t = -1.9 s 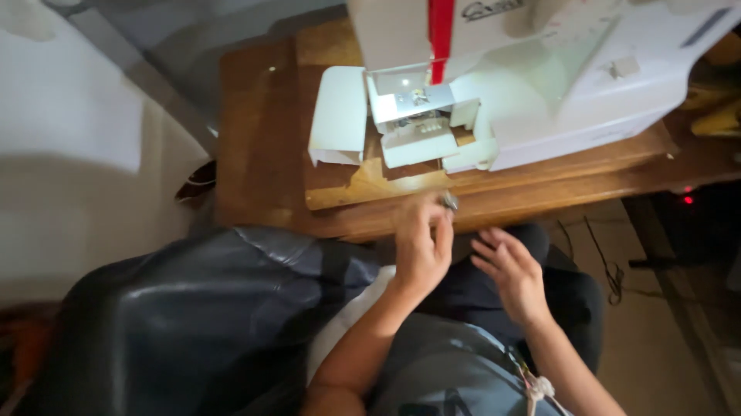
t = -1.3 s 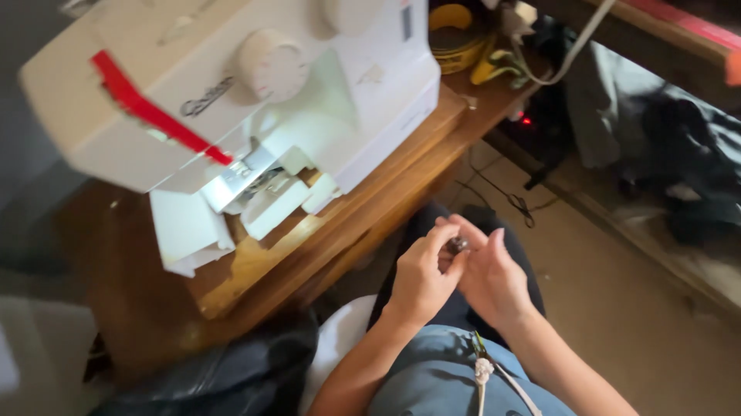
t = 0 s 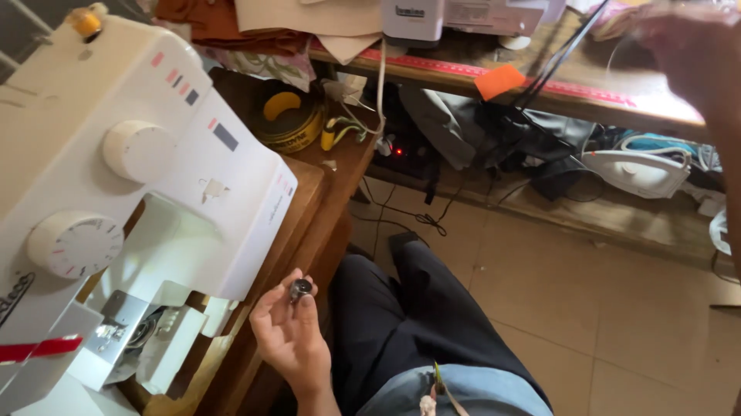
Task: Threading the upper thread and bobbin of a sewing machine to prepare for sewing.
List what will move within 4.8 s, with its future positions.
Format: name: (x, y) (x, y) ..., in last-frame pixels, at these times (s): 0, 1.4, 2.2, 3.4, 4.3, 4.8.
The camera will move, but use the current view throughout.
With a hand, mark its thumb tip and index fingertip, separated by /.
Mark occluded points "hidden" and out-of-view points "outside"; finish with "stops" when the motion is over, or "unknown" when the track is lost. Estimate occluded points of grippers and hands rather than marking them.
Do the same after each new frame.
metal bobbin case: (300, 289) (272, 358) (312, 340) (333, 323) (314, 339) (330, 320)
bobbin with orange thread: (85, 22) hidden (159, 93) (352, 304) (338, 333) (352, 329)
left hand: (308, 297)/(283, 289) (279, 363)/(269, 354) (308, 341)/(312, 328) (358, 317)/(357, 297) (341, 337)/(357, 330) (358, 328)/(369, 317)
right hand: (659, 34)/(655, 25) (118, 9)/outside (174, 90)/(165, 72) (365, 302)/(355, 277) (443, 376)/(446, 377) (352, 343)/(346, 323)

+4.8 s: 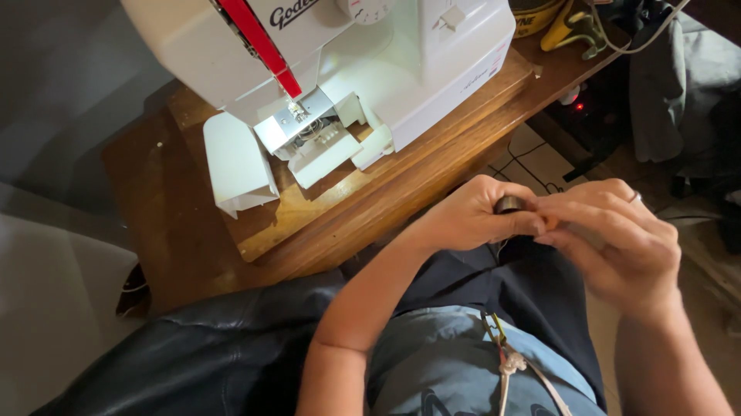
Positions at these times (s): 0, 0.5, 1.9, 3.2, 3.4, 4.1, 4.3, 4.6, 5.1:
metal bobbin case: (508, 205) (489, 241) hidden (477, 237) (467, 237) (450, 238) (461, 238) (478, 236) (504, 247)
bobbin with orange thread: (549, 220) (557, 207) (534, 224) (531, 234) (528, 236) (536, 242) (525, 249) (510, 257) (520, 250)
left hand: (544, 225)/(547, 224) (528, 242)/(534, 236) (517, 246)/(524, 247) (514, 233)/(513, 241) (504, 234)/(504, 241) (447, 217)/(466, 215) (470, 224)/(481, 193) (496, 250)/(492, 205) (507, 263)/(505, 234)
right hand: (541, 232)/(550, 209) (543, 214)/(566, 195) (528, 229)/(540, 218) (547, 231)/(530, 220) (541, 230)/(526, 226) (539, 231)/(534, 220) (520, 259)/(524, 231) (524, 253)/(526, 237) (527, 237)/(519, 240)

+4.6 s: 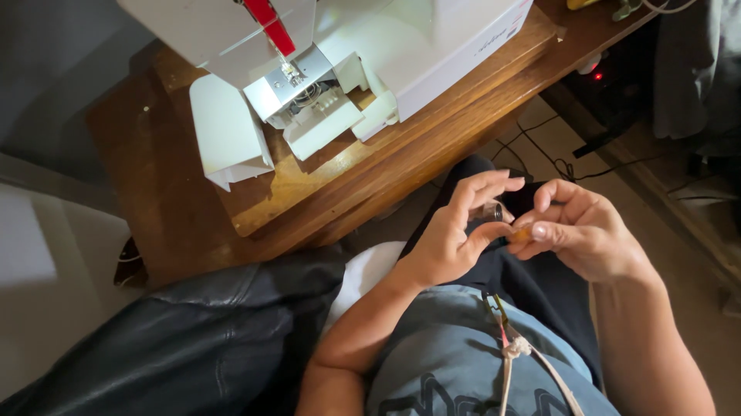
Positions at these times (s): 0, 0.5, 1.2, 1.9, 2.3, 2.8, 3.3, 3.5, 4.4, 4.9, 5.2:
metal bobbin case: (490, 213) (517, 225) (516, 235) (510, 233) (514, 228) (508, 226) (510, 226) (516, 232) (502, 220) (308, 129) (312, 93)
left hand: (508, 228)/(507, 179) (520, 242)/(520, 211) (525, 251)/(518, 230) (518, 240)/(525, 224) (505, 227)/(519, 219) (515, 232)/(512, 213) (510, 230)/(514, 216) (522, 240)/(519, 219) (507, 229)/(505, 208) (316, 130)/(307, 126) (317, 98)/(302, 96)
right hand: (537, 231)/(539, 214) (541, 215)/(532, 217) (541, 231)/(532, 229) (540, 247)/(542, 248) (517, 267)/(517, 271) (542, 264)/(539, 274) (550, 268)/(549, 268) (570, 240)/(573, 238) (523, 278)/(522, 286) (469, 292)/(467, 293) (477, 291)/(475, 292)

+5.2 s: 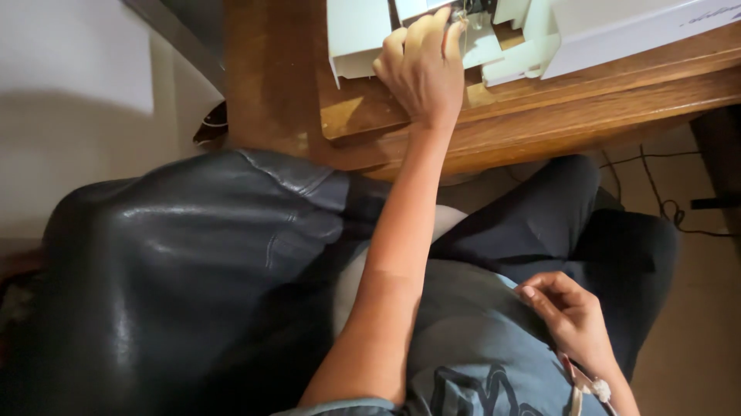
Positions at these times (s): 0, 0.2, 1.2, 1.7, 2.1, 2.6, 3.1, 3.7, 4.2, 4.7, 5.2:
thin yellow upper thread: hidden hidden hidden hidden hidden hidden (444, 4) outside outside outside (450, 12)
right hand: (527, 291)/(525, 291) (534, 290)/(531, 290) (545, 302)/(541, 299) (548, 306)/(544, 307) (545, 303)/(541, 304) (568, 160)/(571, 156) (458, 17)/(442, 22) outside outside (465, 18)/(458, 22) (462, 38)/(458, 29)

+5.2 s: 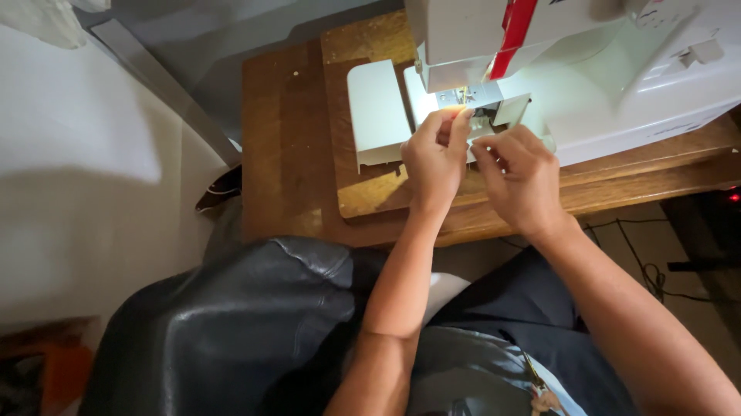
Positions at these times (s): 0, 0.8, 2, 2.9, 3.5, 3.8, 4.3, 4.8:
thin yellow upper thread: (468, 125) (460, 143) (479, 115) (484, 115) (480, 129) (473, 132) (465, 104) (479, 99)
left hand: (468, 111)/(467, 115) (458, 154)/(463, 157) (480, 80)/(454, 80) (473, 230)/(508, 241) (486, 157)/(463, 122) (474, 138)/(471, 132) (449, 125)/(437, 113) (450, 123)/(440, 107)
right hand: (478, 145)/(476, 139) (466, 149)/(458, 142) (482, 138)/(474, 141) (492, 123)/(489, 121) (486, 131)/(479, 134) (486, 131)/(478, 135) (479, 103)/(484, 100) (493, 107)/(509, 121)

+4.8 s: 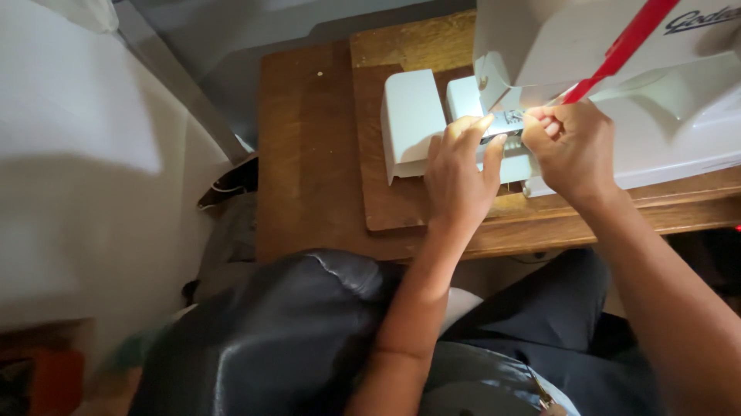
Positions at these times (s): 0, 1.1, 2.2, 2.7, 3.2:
thin yellow upper thread: (522, 114) (526, 133) (533, 134) (535, 131) (542, 131)
left hand: (499, 137)/(490, 121) (504, 250)/(488, 246) (545, 165)/(553, 160) (546, 159)/(550, 159) (542, 169)/(549, 163)
right hand: (536, 124)/(552, 139) (536, 139)/(535, 131) unknown

